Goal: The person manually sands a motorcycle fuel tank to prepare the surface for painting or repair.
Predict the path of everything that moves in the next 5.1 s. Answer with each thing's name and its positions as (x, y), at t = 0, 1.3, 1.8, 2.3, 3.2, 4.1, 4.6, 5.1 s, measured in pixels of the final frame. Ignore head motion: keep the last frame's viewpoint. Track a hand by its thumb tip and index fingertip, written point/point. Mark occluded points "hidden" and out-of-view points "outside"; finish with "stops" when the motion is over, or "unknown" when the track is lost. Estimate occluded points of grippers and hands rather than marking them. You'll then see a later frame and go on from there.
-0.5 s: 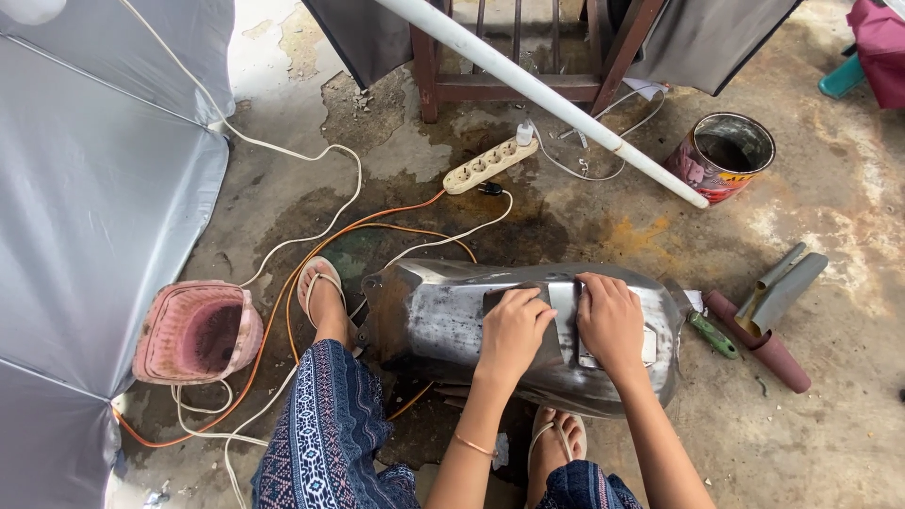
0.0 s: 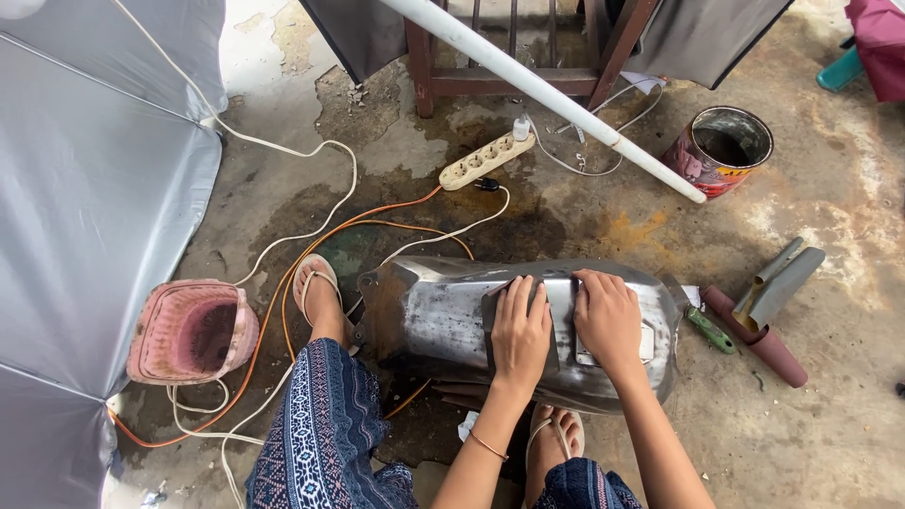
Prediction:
dark sandpaper sheet: (512, 314) (524, 321) (518, 287) (519, 287) (521, 313) (517, 301) stops
left hand: (546, 302)/(541, 284) (561, 315)/(549, 285) (556, 275)/(543, 261) (556, 273)/(543, 260) (557, 309)/(545, 280) (552, 299)/(538, 271) (548, 288)/(532, 265) (548, 292)/(534, 266)

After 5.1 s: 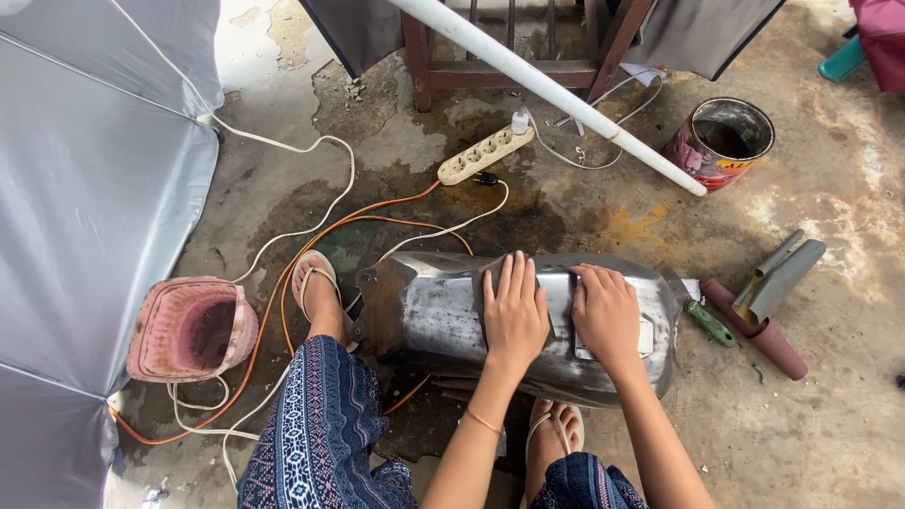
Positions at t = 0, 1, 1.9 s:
dark sandpaper sheet: (509, 293) (514, 283) (524, 283)
left hand: (545, 288)/(531, 262) (551, 275)/(536, 258) (560, 277)/(546, 259)

